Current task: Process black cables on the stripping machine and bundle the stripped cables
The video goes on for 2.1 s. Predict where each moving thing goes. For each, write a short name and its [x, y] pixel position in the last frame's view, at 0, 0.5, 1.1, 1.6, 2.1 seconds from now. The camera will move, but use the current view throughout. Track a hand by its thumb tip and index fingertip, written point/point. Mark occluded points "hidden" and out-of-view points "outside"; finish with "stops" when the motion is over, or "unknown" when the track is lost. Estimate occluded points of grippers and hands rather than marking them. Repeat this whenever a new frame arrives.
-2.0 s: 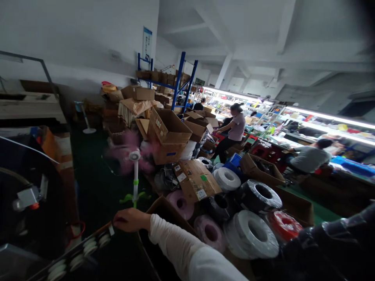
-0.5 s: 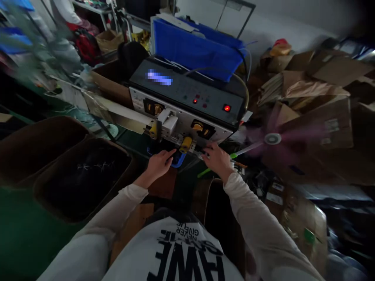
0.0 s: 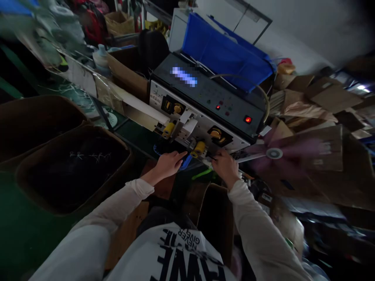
left hand: [181, 161]/[186, 152] [172, 172]/[177, 164] [178, 168]/[183, 160] [182, 154]/[187, 142] [180, 151]/[182, 139]

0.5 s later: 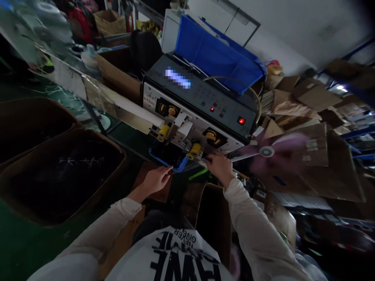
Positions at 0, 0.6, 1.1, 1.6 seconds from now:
left hand: [168, 175]/[173, 167] [174, 171]/[180, 163] [178, 157]/[183, 145] [176, 154]/[178, 141]

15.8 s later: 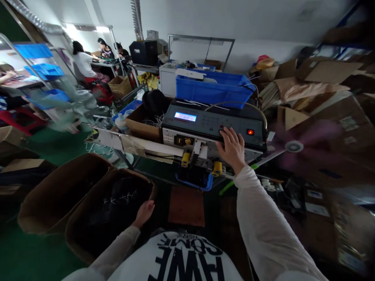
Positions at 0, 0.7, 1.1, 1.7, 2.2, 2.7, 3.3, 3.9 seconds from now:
left hand: [155, 200]/[155, 200] [163, 169]/[162, 162] [166, 164]/[166, 154] [160, 162]/[163, 162] [195, 204]/[197, 209] [199, 207]/[196, 215] [193, 212]/[195, 223] [194, 207]/[193, 219]
right hand: [218, 143]/[220, 132] [218, 143]/[220, 131] [218, 143]/[220, 131] [218, 143]/[220, 131] [227, 174]/[222, 169] [198, 192]/[195, 193] [202, 187]/[197, 184] [193, 192]/[187, 185]

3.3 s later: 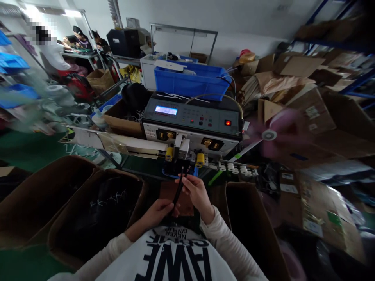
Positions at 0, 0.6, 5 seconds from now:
small bunch of stripped black cables: [178, 194] [172, 193] outside
left hand: [175, 203]/[178, 213] [176, 198]/[175, 209] [135, 259]/[134, 250]
right hand: [183, 178]/[178, 175] [173, 184]/[169, 178] [180, 272]/[178, 267]

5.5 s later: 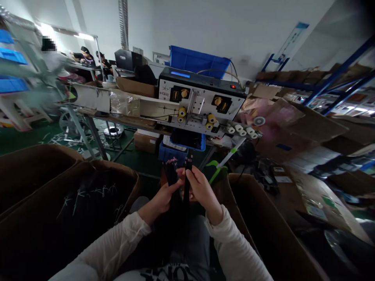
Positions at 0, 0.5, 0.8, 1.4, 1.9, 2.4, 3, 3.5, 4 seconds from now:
thick bundle of stripped black cables: [175, 195] [171, 190] [171, 188] [191, 141] [208, 126] [212, 127] [189, 129] [171, 131] [162, 134]
left hand: [183, 181]/[184, 183] [177, 180]/[178, 191] [178, 181]/[179, 186] [207, 127]/[202, 132] [222, 107]/[220, 108] [223, 105]/[220, 108] [197, 120]/[196, 122] [181, 122]/[182, 123] [178, 128]/[176, 129]
right hand: [186, 170]/[183, 174] [177, 168]/[178, 156] [176, 166]/[176, 151] [171, 170]/[178, 157] [175, 180]/[176, 178] [182, 177]/[182, 179] [185, 176]/[183, 179] [188, 172]/[187, 175] [188, 176]/[189, 175]

